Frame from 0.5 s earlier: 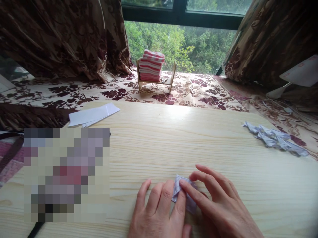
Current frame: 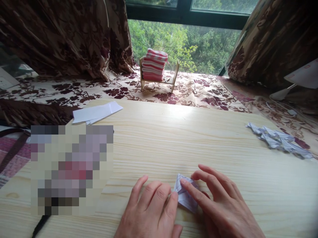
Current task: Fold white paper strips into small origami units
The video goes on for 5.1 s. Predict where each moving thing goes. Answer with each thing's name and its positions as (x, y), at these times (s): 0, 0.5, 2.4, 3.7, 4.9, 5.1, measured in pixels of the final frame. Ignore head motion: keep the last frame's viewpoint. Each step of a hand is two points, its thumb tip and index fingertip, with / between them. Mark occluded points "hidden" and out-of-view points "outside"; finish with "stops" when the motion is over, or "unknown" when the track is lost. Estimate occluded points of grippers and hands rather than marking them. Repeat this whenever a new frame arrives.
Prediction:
left hand: (177, 217)/(179, 197) (175, 219)/(178, 202) (171, 201)/(179, 195) unknown
right hand: (202, 198)/(183, 182) (196, 199)/(179, 188) (187, 189)/(189, 195) unknown

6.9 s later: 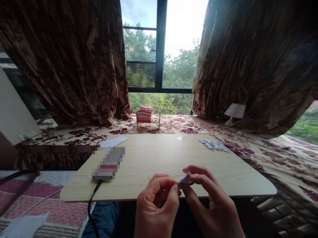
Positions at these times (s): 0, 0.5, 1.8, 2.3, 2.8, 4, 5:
folded white origami paper: (184, 180) (186, 185) (176, 182) (164, 143) (165, 148) (164, 150) (164, 136)
left hand: (180, 186)/(180, 187) (178, 188)/(178, 190) (169, 176)/(169, 183) (161, 141)/(161, 146) (161, 148)/(161, 152) (162, 147)/(164, 153) (164, 135)/(164, 142)
right hand: (186, 186)/(185, 184) (186, 182)/(191, 164) (180, 176)/(174, 173) (164, 139)/(162, 145) (165, 144)/(165, 150) (165, 146)/(165, 151) (169, 136)/(168, 144)

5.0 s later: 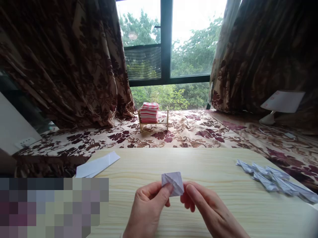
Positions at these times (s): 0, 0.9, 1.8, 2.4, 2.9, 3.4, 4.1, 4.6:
folded white origami paper: (172, 184) (173, 201) (175, 199) (177, 202) (181, 216) (173, 203) (182, 215) (182, 217)
left hand: (172, 183)/(174, 204) (175, 198)/(176, 209) (176, 198)/(179, 213) (180, 204)/(185, 208) (175, 203)/(175, 216) (170, 195)/(169, 207) unknown
right hand: (186, 186)/(182, 204) (178, 205)/(178, 218) (176, 204)/(170, 216) (181, 201)/(183, 219) (179, 202)/(182, 214) (179, 200)/(179, 210) (181, 202)/(187, 218) (179, 201)/(188, 224)

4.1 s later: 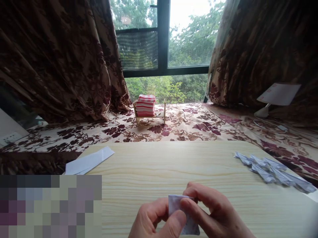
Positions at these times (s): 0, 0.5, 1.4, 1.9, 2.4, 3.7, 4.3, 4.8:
folded white origami paper: (183, 214) (182, 217) (183, 228) (186, 228) (181, 214) (177, 203) (176, 204) (180, 224)
right hand: (181, 201)/(188, 217) (179, 200)/(189, 223) (182, 210)/(194, 232) (183, 211)/(185, 225) (187, 192)/(193, 216) (179, 211)/(180, 222) (179, 210)/(178, 224) (176, 205)/(183, 221)

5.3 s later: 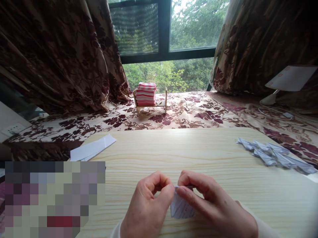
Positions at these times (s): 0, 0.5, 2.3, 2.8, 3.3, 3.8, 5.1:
folded white origami paper: (181, 202) (186, 190) (168, 225) (169, 228) (167, 228) (166, 229) (163, 230)
left hand: (175, 184)/(171, 196) (183, 187)/(181, 206) outside/(167, 231) outside outside outside outside
right hand: (178, 187)/(185, 200) (183, 178)/(186, 188) unknown

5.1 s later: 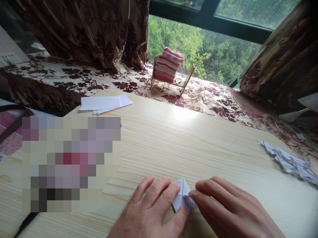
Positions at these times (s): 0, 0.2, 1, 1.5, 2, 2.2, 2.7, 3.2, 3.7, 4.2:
folded white origami paper: (182, 194) (182, 195) (182, 193) (184, 195) (184, 194) (184, 194) (185, 195) (192, 207) (191, 208) (188, 207)
left hand: (182, 216)/(187, 205) (182, 219)/(186, 207) (180, 219)/(185, 207) (187, 212)/(187, 196) (185, 206)/(189, 194) (186, 209)/(189, 195) (187, 209)/(190, 195) (184, 209)/(198, 198) (190, 223)/(196, 205) (187, 220)/(192, 202)
right hand: (201, 205)/(194, 206) (199, 208)/(190, 204) (202, 206)/(190, 200) (205, 207)/(191, 202) (211, 215)/(191, 202) unknown

